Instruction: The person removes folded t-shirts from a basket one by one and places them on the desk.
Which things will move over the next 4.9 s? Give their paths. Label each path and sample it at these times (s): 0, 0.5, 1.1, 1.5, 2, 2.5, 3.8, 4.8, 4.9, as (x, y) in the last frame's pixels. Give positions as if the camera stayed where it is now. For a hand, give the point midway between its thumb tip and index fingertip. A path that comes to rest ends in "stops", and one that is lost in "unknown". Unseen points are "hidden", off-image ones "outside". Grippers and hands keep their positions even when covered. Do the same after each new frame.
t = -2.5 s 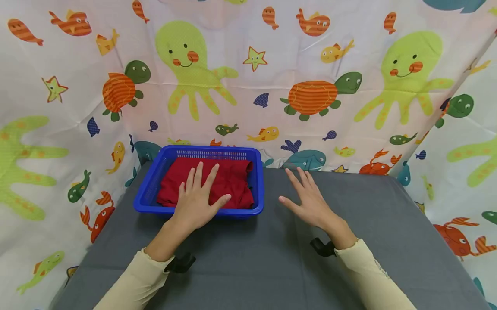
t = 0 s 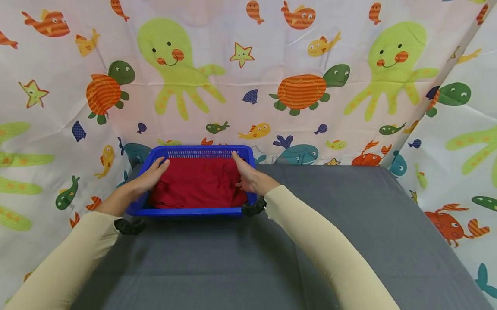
red folded t-shirt: (197, 183) (196, 184) (197, 182) (196, 183) (195, 183) (195, 184) (198, 167) (219, 154) (225, 154)
right hand: (237, 158) (234, 162) (231, 163) (235, 155) (223, 161) (218, 166) (226, 148) (253, 129) (259, 128)

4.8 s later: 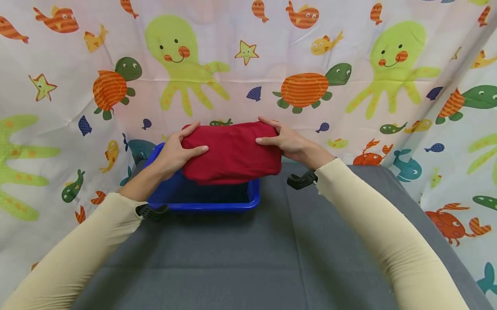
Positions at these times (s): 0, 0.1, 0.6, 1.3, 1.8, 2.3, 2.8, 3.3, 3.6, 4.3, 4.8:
red folded t-shirt: (231, 153) (238, 153) (267, 147) (294, 153) (300, 159) (305, 168) (308, 172) (308, 178) (306, 180) stops
left hand: (207, 134) (213, 133) (243, 129) (269, 135) (276, 144) (283, 154) (289, 158) (287, 161) (286, 160) (288, 158) (286, 155)
right hand: (260, 128) (265, 127) (289, 123) (313, 129) (317, 139) (322, 150) (324, 152) (324, 153) (322, 154) (328, 153) (312, 153)

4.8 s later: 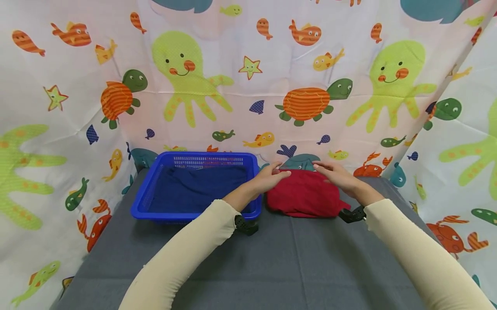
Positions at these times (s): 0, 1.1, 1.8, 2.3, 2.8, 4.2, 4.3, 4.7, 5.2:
left hand: (287, 167) (249, 173) (215, 177) (186, 176) (179, 178) (178, 180) (178, 179) (179, 180) (184, 179)
right hand: (314, 164) (287, 170) (254, 177) (238, 181) (234, 174) (236, 175) (237, 174) (233, 175) (229, 176)

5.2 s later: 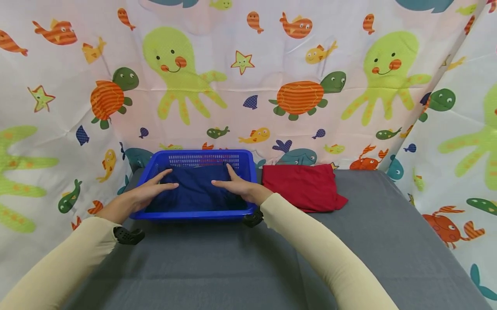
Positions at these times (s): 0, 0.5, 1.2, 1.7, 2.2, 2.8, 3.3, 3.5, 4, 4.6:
navy blue folded t-shirt: (196, 189) (196, 189) (195, 188) (194, 189) (195, 188) (194, 186) (194, 185) (195, 181) (197, 174) (200, 164)
left hand: (178, 176) (179, 177) (180, 179) (180, 180) (181, 179) (181, 179) (177, 177) (176, 173) (177, 162) (178, 151)
right hand: (223, 172) (220, 171) (213, 182) (217, 179) (223, 177) (214, 185) unknown

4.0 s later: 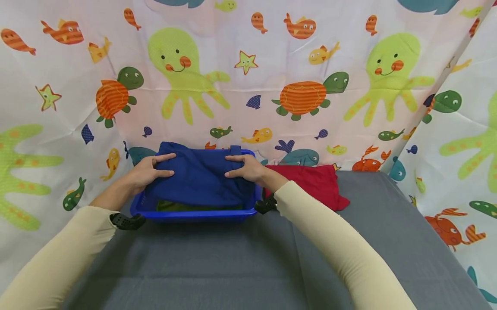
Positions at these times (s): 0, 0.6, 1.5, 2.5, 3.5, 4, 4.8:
navy blue folded t-shirt: (200, 176) (204, 165) (218, 162) (257, 158) (303, 171) (329, 180) (355, 189)
left hand: (180, 164) (181, 152) (190, 150) (218, 144) (267, 157) (290, 167) (315, 178)
right hand: (228, 166) (233, 154) (251, 146) (291, 135) (334, 149) (356, 159) (379, 168)

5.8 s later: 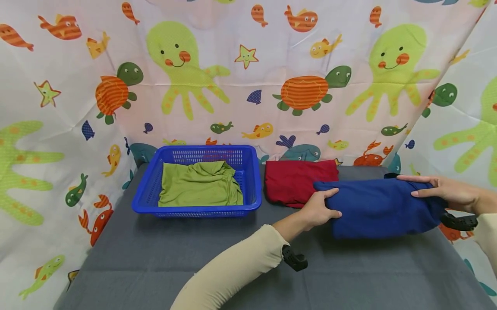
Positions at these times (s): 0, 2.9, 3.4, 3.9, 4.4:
navy blue folded t-shirt: (382, 208) (380, 225) stops
left hand: (342, 200) (330, 220) (317, 213) (307, 206) (296, 203)
right hand: (401, 184) (411, 191) (386, 186) (364, 189) (344, 191)

